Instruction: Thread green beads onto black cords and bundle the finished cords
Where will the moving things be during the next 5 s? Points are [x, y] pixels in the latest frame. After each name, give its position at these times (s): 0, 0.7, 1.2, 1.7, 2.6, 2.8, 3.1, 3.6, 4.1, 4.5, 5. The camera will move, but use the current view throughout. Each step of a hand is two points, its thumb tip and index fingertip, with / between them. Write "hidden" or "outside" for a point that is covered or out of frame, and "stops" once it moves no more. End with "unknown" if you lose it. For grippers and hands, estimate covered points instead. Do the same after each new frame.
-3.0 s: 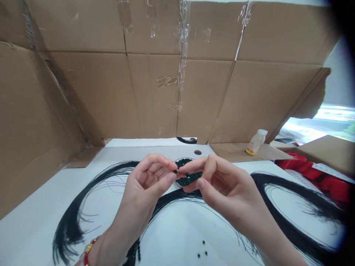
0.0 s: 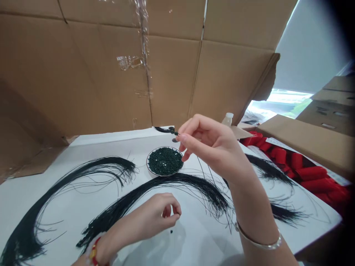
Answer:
black cord: [179, 134] [138, 171] [140, 173] [143, 173] [140, 173] [141, 174] [140, 175] [140, 176] [143, 172] [143, 175] [143, 171]
green bead: [157, 206] [117, 163] [117, 164] [125, 164] [125, 165] [126, 165] [126, 165] [125, 167] [128, 170] [133, 171] [136, 167]
left hand: [174, 216]/[178, 220] [117, 160]/[118, 166] [113, 159]/[122, 161] [123, 162]/[128, 168] [122, 163]/[126, 165] [122, 164]/[127, 165] [124, 164]/[126, 165] [124, 165]/[125, 166] [128, 169]/[128, 172] [128, 170]/[133, 171] [123, 165]/[123, 166]
right hand: [174, 139]/[186, 146] [136, 173]/[149, 183] [140, 179]/[147, 186] [143, 180]/[151, 186] [141, 179]/[150, 185] [142, 179]/[152, 185] [142, 180]/[151, 185] [143, 182]/[154, 187] [144, 176]/[160, 180] [146, 179]/[159, 183] [140, 172]/[157, 181]

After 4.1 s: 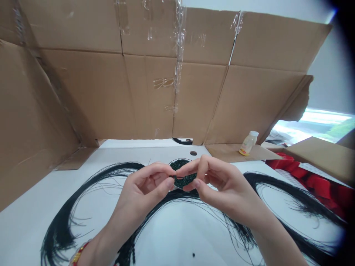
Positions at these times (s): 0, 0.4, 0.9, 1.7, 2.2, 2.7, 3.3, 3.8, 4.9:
green bead: hidden hidden [169, 172] [169, 176] [171, 178] [174, 178] [172, 174] stops
green bead: [175, 177] [178, 178] [182, 175] hidden hidden [181, 178] [181, 176] [180, 176] [178, 180]
left hand: [176, 176]/[176, 179] [176, 177]/[179, 179] [173, 172]/[171, 173] [172, 178]/[165, 179] [167, 180]/[171, 182] [176, 179]/[170, 175] [175, 176]/[169, 171] stops
right hand: [191, 185]/[208, 191] [191, 189]/[208, 194] [190, 181]/[206, 192] [190, 189]/[208, 198] [189, 194]/[209, 199] [191, 189]/[209, 192] [191, 189]/[207, 193] [190, 188]/[205, 194] [192, 196]/[206, 202]

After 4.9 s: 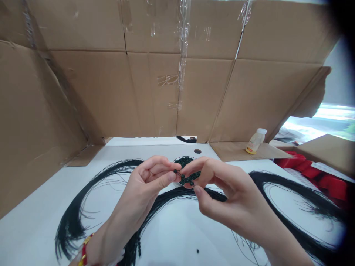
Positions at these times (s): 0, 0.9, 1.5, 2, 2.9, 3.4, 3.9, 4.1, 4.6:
black cord: [192, 185] [195, 182] [189, 183] [224, 166] [230, 163] [209, 186] [209, 192] [208, 194] [208, 196]
green bead: [175, 171] [177, 174] [179, 177] [208, 159] [220, 157] hidden hidden hidden hidden
green bead: [183, 177] [185, 177] [184, 179] [212, 161] [225, 159] hidden hidden hidden hidden
green bead: [198, 251] [198, 251] [198, 251] [198, 251] [186, 166] [179, 170] [179, 176] [180, 178] [184, 181]
left hand: [178, 172]/[172, 169] [179, 174]/[173, 172] [179, 177]/[174, 173] [196, 220]/[201, 205] [193, 168]/[189, 166] [183, 166]/[180, 164] [177, 174]/[176, 168] [179, 175]/[177, 169] [177, 178]/[186, 181]
right hand: [196, 193]/[210, 199] [196, 186]/[212, 190] [188, 182]/[198, 192] [222, 173]/[224, 179] [231, 166]/[237, 175] [204, 192]/[225, 201] [204, 198]/[223, 207] [204, 200]/[223, 210] [207, 204]/[229, 209]

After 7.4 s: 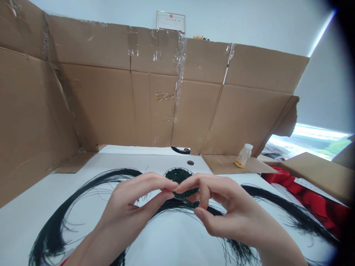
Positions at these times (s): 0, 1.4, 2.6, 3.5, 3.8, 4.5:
black cord: [194, 207] [193, 207] [196, 208] [194, 209] [192, 205] [180, 190]
left hand: [169, 191]/[180, 194] [167, 191]/[180, 192] [166, 193]/[180, 193] [166, 194]/[180, 193] [170, 197]/[186, 195] [168, 179]/[168, 194]
right hand: [194, 216]/[214, 218] [194, 215]/[212, 216] [196, 217]/[217, 221] [194, 219]/[213, 222] [192, 214]/[209, 215] [185, 193]/[191, 195]

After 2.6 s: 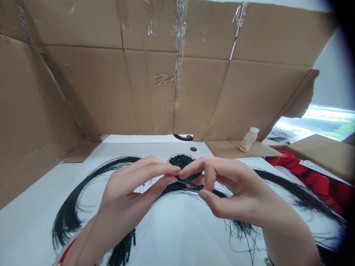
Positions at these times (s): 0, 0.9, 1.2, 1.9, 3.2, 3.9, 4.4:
black cord: [198, 190] [195, 191] [193, 187] [181, 173] [180, 180] [178, 176] [181, 173]
left hand: [167, 177]/[181, 176] [167, 177]/[181, 176] [171, 181]/[187, 178] [168, 164]/[169, 178] [170, 175]/[169, 186] [177, 174]/[174, 187] [171, 175]/[166, 181]
right hand: [198, 199]/[220, 202] [195, 201]/[215, 203] [194, 196]/[211, 196] [186, 176]/[193, 178] [182, 184]/[185, 176] [177, 185]/[180, 181] [188, 174]/[198, 178]

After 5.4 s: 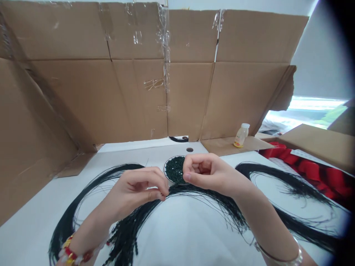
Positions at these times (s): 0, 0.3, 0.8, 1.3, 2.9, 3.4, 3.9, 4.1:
black cord: [176, 186] [177, 187] [178, 188] [177, 186] [174, 184] [183, 167] [180, 190] [179, 191]
left hand: [169, 191]/[168, 200] [172, 197]/[173, 205] [171, 194]/[175, 195] [169, 191]/[175, 188] [166, 185]/[171, 188] [99, 179]/[98, 178] [121, 221]/[124, 228] [124, 218]/[127, 224]
right hand: [179, 186]/[192, 184] [177, 195]/[189, 190] [178, 192]/[190, 188] [181, 186]/[190, 187] [177, 186]/[184, 189] unknown

